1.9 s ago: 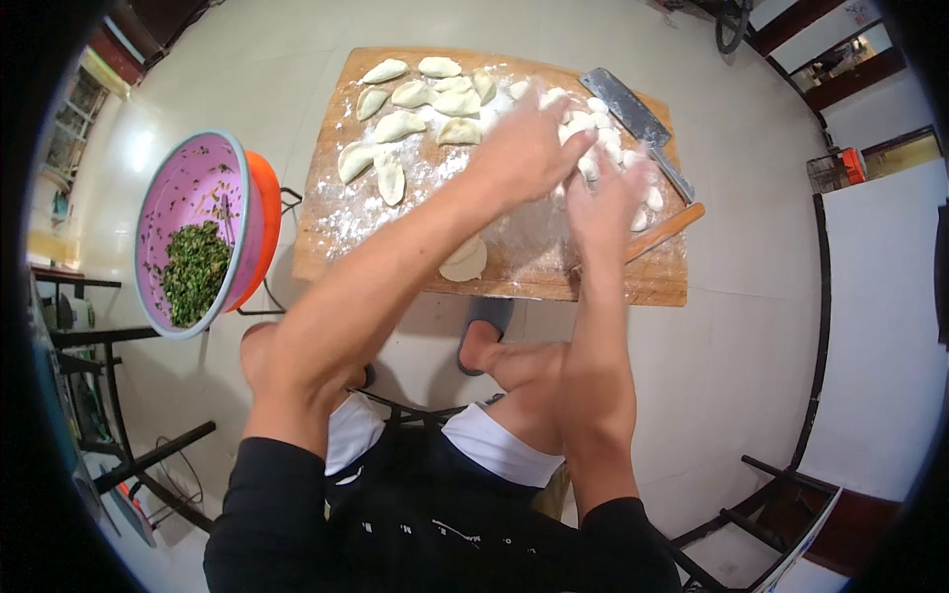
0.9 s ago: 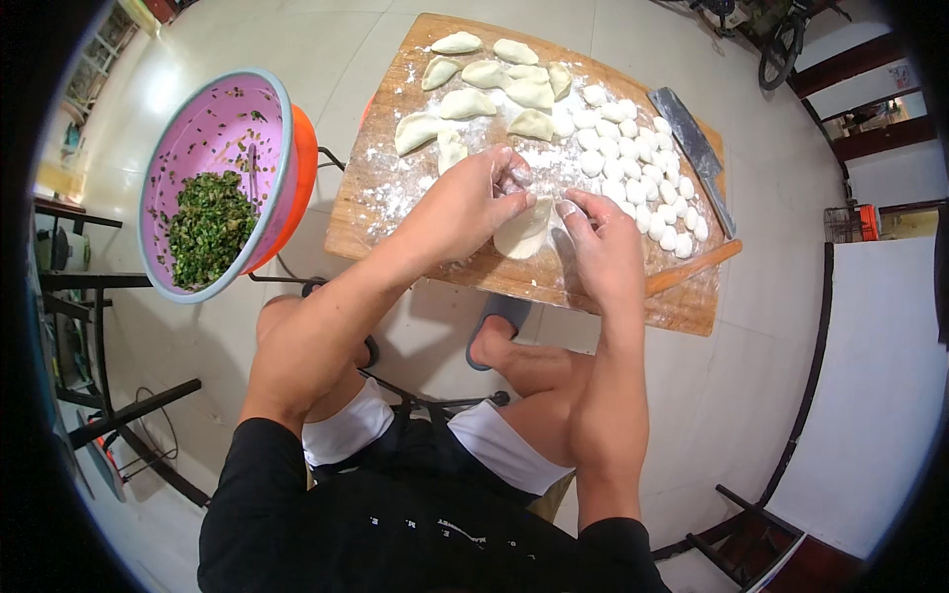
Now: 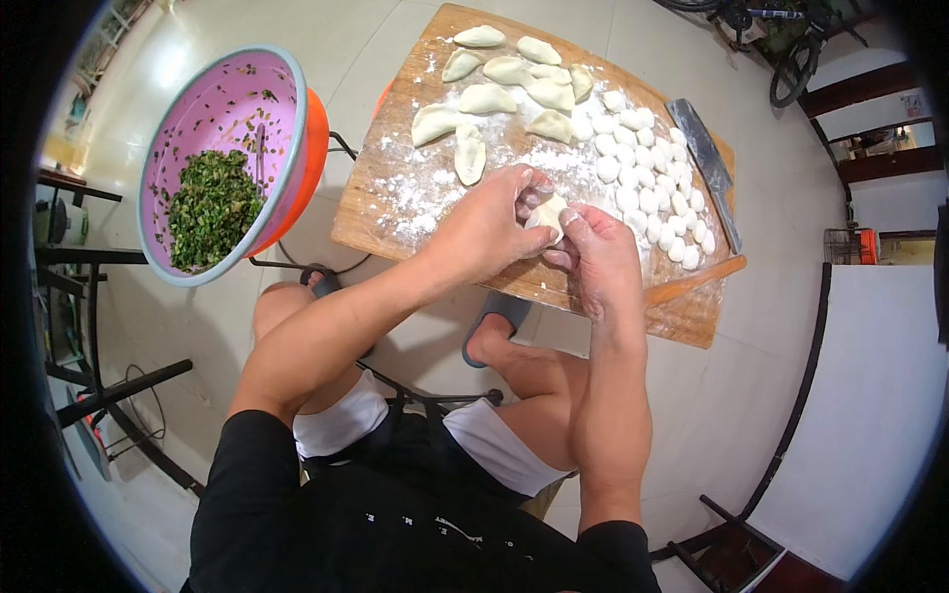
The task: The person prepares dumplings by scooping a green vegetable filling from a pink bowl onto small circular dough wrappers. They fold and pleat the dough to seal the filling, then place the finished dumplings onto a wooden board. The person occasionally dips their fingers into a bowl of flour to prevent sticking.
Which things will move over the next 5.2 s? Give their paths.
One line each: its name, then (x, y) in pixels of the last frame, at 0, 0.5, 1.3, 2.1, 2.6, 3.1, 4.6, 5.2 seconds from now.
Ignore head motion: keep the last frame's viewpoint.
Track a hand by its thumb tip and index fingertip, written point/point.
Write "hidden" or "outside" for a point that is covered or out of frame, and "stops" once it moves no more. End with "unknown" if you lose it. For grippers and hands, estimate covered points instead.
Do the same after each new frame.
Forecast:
round dough wrapper (dumpling): (547, 218) (602, 216) (505, 213) (502, 180) (490, 180) (410, 279) (349, 288) (292, 276)
metal spoon: (259, 154) (259, 154) (259, 154) (259, 154) (259, 154) (259, 154) (200, 144) (218, 146)
left hand: (544, 222)/(539, 190) (533, 203)/(532, 183) (495, 174)/(539, 175) (470, 154)/(523, 158) (487, 172)/(523, 161) (443, 269)/(469, 269) (383, 286)/(407, 288) (331, 274)/(355, 274)
right hand: (568, 210)/(553, 212) (634, 211)/(615, 200) (537, 234)/(549, 178) (510, 245)/(512, 195) (587, 197)/(603, 170) (380, 193)/(363, 156) (223, 128)/(214, 130) (251, 136)/(238, 136)

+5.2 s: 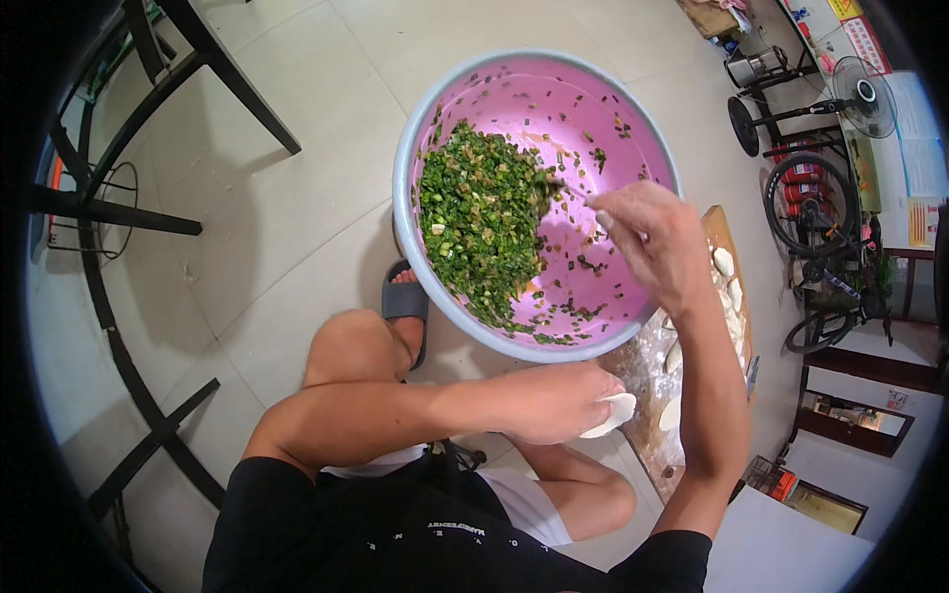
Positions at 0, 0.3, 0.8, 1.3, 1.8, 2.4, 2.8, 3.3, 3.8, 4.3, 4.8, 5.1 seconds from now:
round dough wrapper (dumpling): (611, 414) (610, 410) (597, 420) (602, 416) (607, 411) (605, 417) (597, 431) (598, 428) (594, 430) (593, 431) (593, 423) (593, 418)
metal spoon: (581, 194) (604, 242) (569, 312) (550, 335) (579, 290) (614, 269) (627, 271) (571, 306) (567, 314) (583, 324) (578, 311) (588, 293)
left hand: (608, 410)/(606, 409) (610, 405)/(603, 408) (604, 408)/(610, 403) (606, 415)/(612, 415) (601, 405)/(600, 407) (595, 418)/(603, 417) (587, 432)/(596, 435) (588, 423)/(602, 414) (588, 425)/(605, 406) (586, 425)/(606, 402) (585, 423)/(605, 397) (586, 420)/(601, 395)
right hand: (613, 226)/(602, 208) (620, 269)/(617, 254) (593, 330)/(589, 314) (575, 360)/(570, 347) (606, 279)/(583, 278) (681, 265)/(654, 258) (661, 262)/(643, 261) (603, 321)/(595, 305) (601, 335)/(592, 317) (606, 346)/(598, 329) (601, 316)/(591, 309) (606, 279)/(589, 282)

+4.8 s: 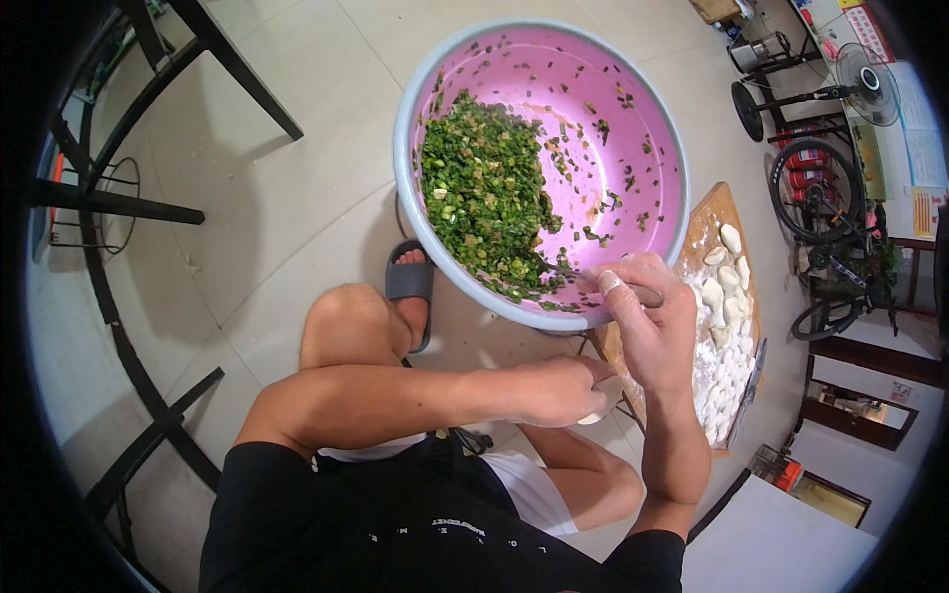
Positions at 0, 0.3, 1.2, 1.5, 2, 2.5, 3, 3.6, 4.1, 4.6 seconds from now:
round dough wrapper (dumpling): (602, 400) (601, 395) (567, 245) (585, 246) (602, 264) (600, 263) (597, 270) (596, 270) (598, 271) (597, 263)
metal spoon: (584, 277) (594, 257) (692, 227) (655, 288) (676, 315) (659, 302) (696, 281) (670, 273) (681, 277) (674, 262)
left hand: (593, 400)/(613, 374) (594, 396)/(609, 372) (538, 203)/(598, 202) (544, 186)/(619, 197) (551, 185)/(642, 218) (545, 177)/(636, 210) (555, 182)/(639, 222) (549, 185)/(634, 221) (547, 184)/(635, 222) (540, 168)/(636, 214)
right hand: (608, 284)/(598, 277) (613, 245)/(595, 249) (755, 247)/(731, 229) (684, 338)/(690, 317) (686, 378)/(699, 368) (705, 339)/(695, 325) (763, 301)/(746, 293) (744, 262)/(731, 262) (752, 267)/(740, 268) (752, 258)/(732, 259)

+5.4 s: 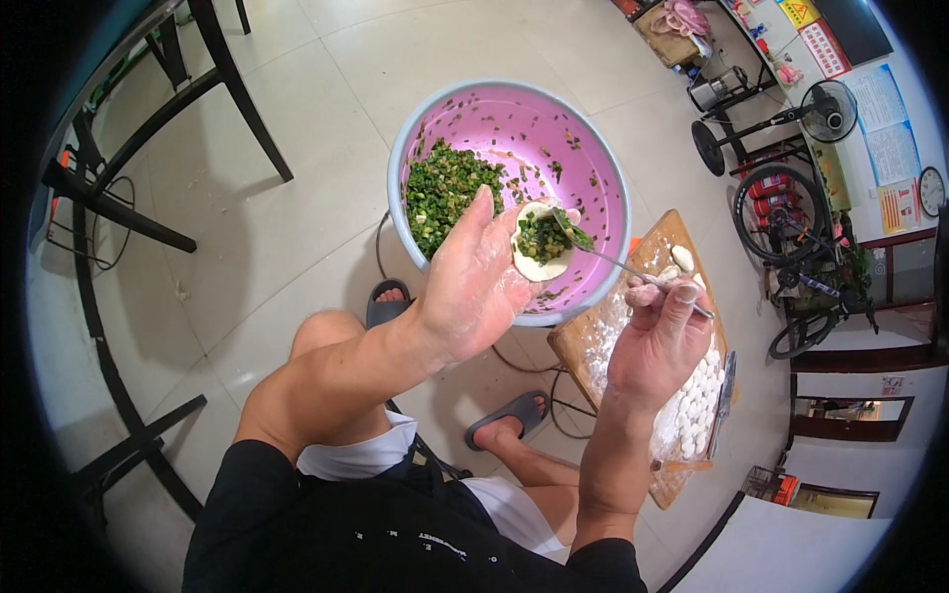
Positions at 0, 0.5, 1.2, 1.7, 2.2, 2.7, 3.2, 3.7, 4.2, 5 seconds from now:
round dough wrapper (dumpling): (541, 242) (536, 248) (540, 261) (543, 262) (545, 275) (545, 282) (546, 269) (538, 251) (539, 255) (520, 237)
metal spoon: (621, 265) (608, 282) (606, 303) (607, 315) (607, 309) (640, 302) (657, 298) (607, 300) (612, 306) (561, 294)
left hand: (486, 186)/(566, 193) (503, 203)/(557, 205) (506, 201)/(571, 221) (504, 198)/(572, 221) (509, 203)/(578, 236) (514, 202)/(588, 245) (506, 202)/(577, 231) (494, 197)/(562, 206) (498, 199)/(567, 211) (496, 195)/(541, 190)
right hand: (692, 289)/(674, 285) (672, 302)/(657, 294) (648, 332)/(646, 330) (633, 358)/(642, 346) (651, 341)/(646, 332) (700, 330)/(688, 324) (723, 335)/(700, 322) (676, 338)/(656, 323) (684, 339)/(656, 327) (580, 309)/(576, 291)

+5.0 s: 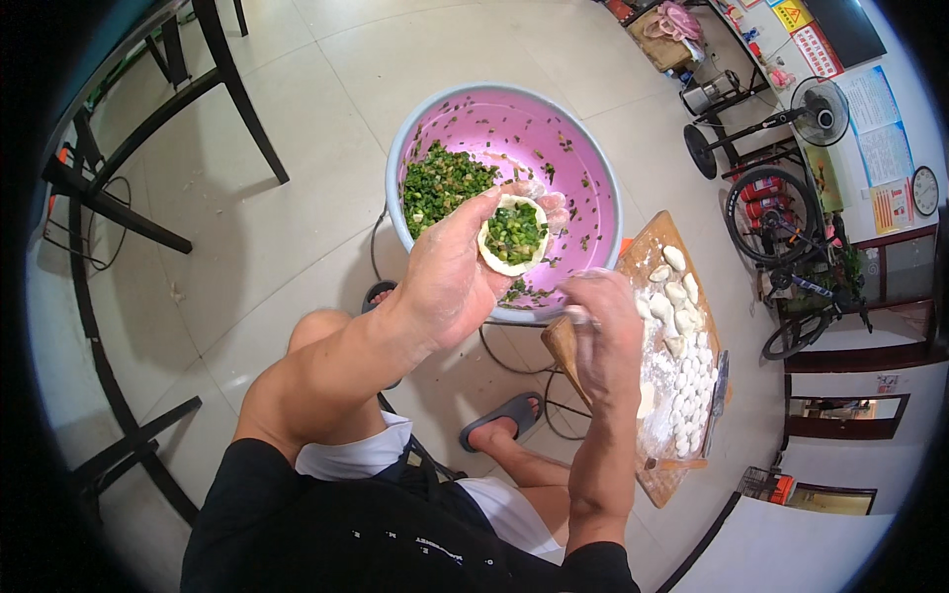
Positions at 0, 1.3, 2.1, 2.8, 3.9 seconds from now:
round dough wrapper (dumpling): (513, 234) (631, 358) (654, 405) (662, 395) (659, 409)
metal spoon: (553, 291) (571, 272) stops
left hand: (489, 193)/(532, 188) (628, 321)/(662, 318) (670, 408)/(676, 384) (666, 393)/(669, 364) (651, 417)/(677, 384)
right hand: (572, 305)/(567, 287) (616, 422)/(629, 403) (670, 404)/(689, 400) (662, 405)/(670, 385) (648, 423)/(676, 406)

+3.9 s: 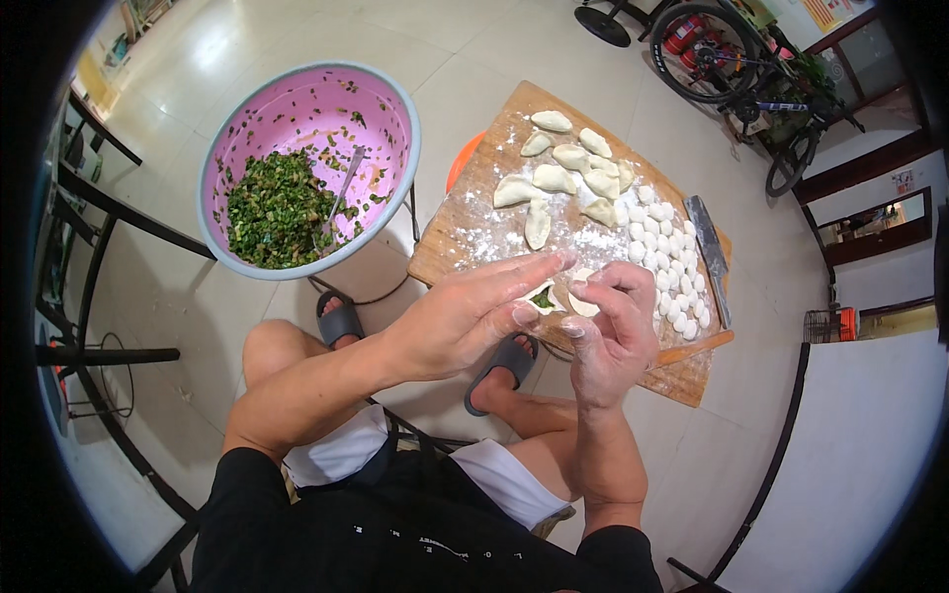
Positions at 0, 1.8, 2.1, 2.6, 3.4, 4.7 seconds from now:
round dough wrapper (dumpling): (546, 298) (536, 285) (527, 276) (530, 290) (532, 285) (541, 292)
left hand: (530, 314)/(560, 257) (516, 273)/(541, 253) (503, 259)/(539, 250) (510, 265)/(539, 260) (522, 298)/(533, 249) (531, 300)/(537, 255)
right hand: (545, 323)/(572, 286) (556, 299)/(567, 259) (558, 285)/(562, 247) (543, 296)/(537, 264) (561, 284)/(534, 263) (556, 284)/(541, 265)

